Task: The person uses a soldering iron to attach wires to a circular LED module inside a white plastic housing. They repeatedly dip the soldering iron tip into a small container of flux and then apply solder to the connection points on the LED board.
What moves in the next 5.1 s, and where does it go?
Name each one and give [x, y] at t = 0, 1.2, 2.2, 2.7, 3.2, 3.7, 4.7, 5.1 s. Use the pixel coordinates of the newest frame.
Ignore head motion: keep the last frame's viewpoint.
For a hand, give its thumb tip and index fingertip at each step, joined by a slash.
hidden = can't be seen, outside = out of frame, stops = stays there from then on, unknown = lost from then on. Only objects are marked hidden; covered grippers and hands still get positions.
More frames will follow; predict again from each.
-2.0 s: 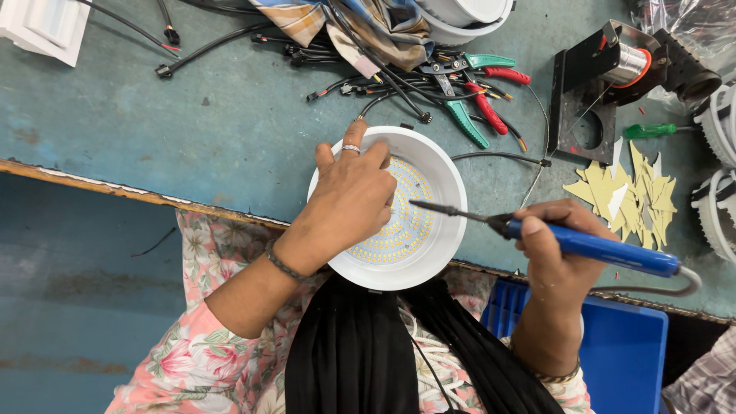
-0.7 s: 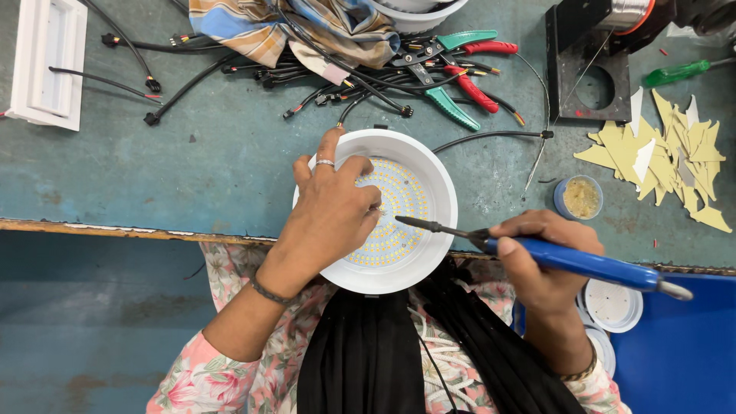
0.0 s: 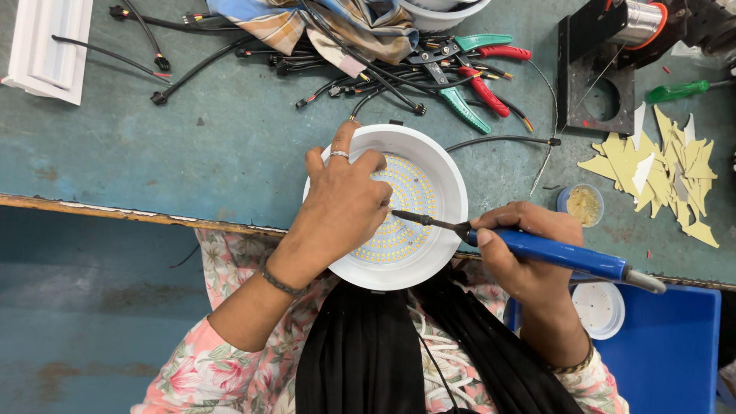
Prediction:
blue soldering iron: [523, 244] [531, 222] [532, 217] [534, 215] [525, 214] [525, 212] [536, 216] [536, 216]
right hand: [484, 232]/[483, 223] [493, 211]/[493, 205] [497, 206]/[496, 203] [501, 206]/[499, 199] [493, 204]/[491, 201] [492, 205]/[492, 202] [508, 208]/[506, 202] [505, 207]/[504, 200]

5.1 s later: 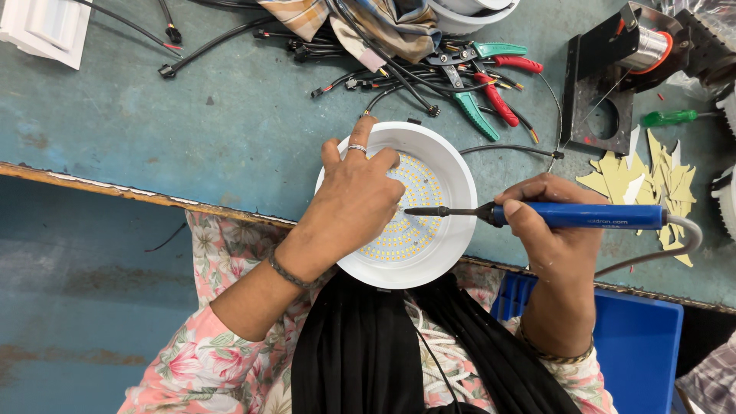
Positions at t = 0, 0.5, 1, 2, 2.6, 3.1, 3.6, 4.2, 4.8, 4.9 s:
blue soldering iron: [541, 215] [577, 233] outside [665, 227] [656, 227] [709, 239] outside outside [734, 222] outside
round white housing with LED board: [397, 205] [418, 219] [521, 218] [585, 217] [570, 216] [541, 210] [523, 195] [524, 187] [526, 197] [525, 201]
left hand: [386, 199]/[387, 199] [407, 215]/[405, 213] [493, 223]/[506, 207] [561, 229]/[565, 225] [535, 228]/[548, 224] [534, 218]/[540, 215] [519, 202]/[517, 196] [524, 189]/[519, 187] [523, 200]/[519, 196] [524, 204]/[517, 201]
right hand: [510, 205]/[508, 199] [553, 223]/[546, 221] outside/[721, 226] [644, 234]/[649, 212] [635, 233]/[640, 212] [694, 248]/[689, 219] [729, 242]/[735, 219] [644, 218]/outside [646, 216]/outside [652, 213]/outside

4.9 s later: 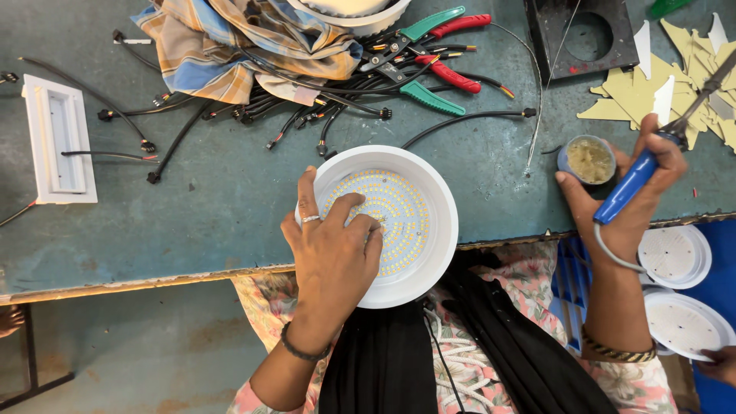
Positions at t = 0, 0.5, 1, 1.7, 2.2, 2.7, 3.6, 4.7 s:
blue soldering iron: [649, 159] [453, 226] [282, 255] [262, 254] [258, 258] [260, 255] [268, 259] [295, 273]
small round flux container: [588, 160] [443, 227] [372, 243] [364, 239] [360, 244] [363, 241] [369, 241] [389, 241]
round white housing with LED board: [377, 227] [335, 244] [254, 265] [246, 268] [244, 270] [244, 268] [247, 268] [253, 275]
left hand: [375, 230]/[369, 229] [333, 248]/[329, 245] [244, 273]/[248, 266] [236, 276]/[239, 267] [235, 277]/[238, 268] [233, 276]/[238, 267] [235, 272]/[245, 265] [243, 278]/[246, 276]
right hand: [556, 175]/[642, 148] [399, 277]/[430, 232] [279, 305]/[252, 261] [265, 297]/[232, 262] [258, 303]/[228, 265] [261, 300]/[231, 261] [272, 300]/[234, 269] [293, 316]/[256, 284]

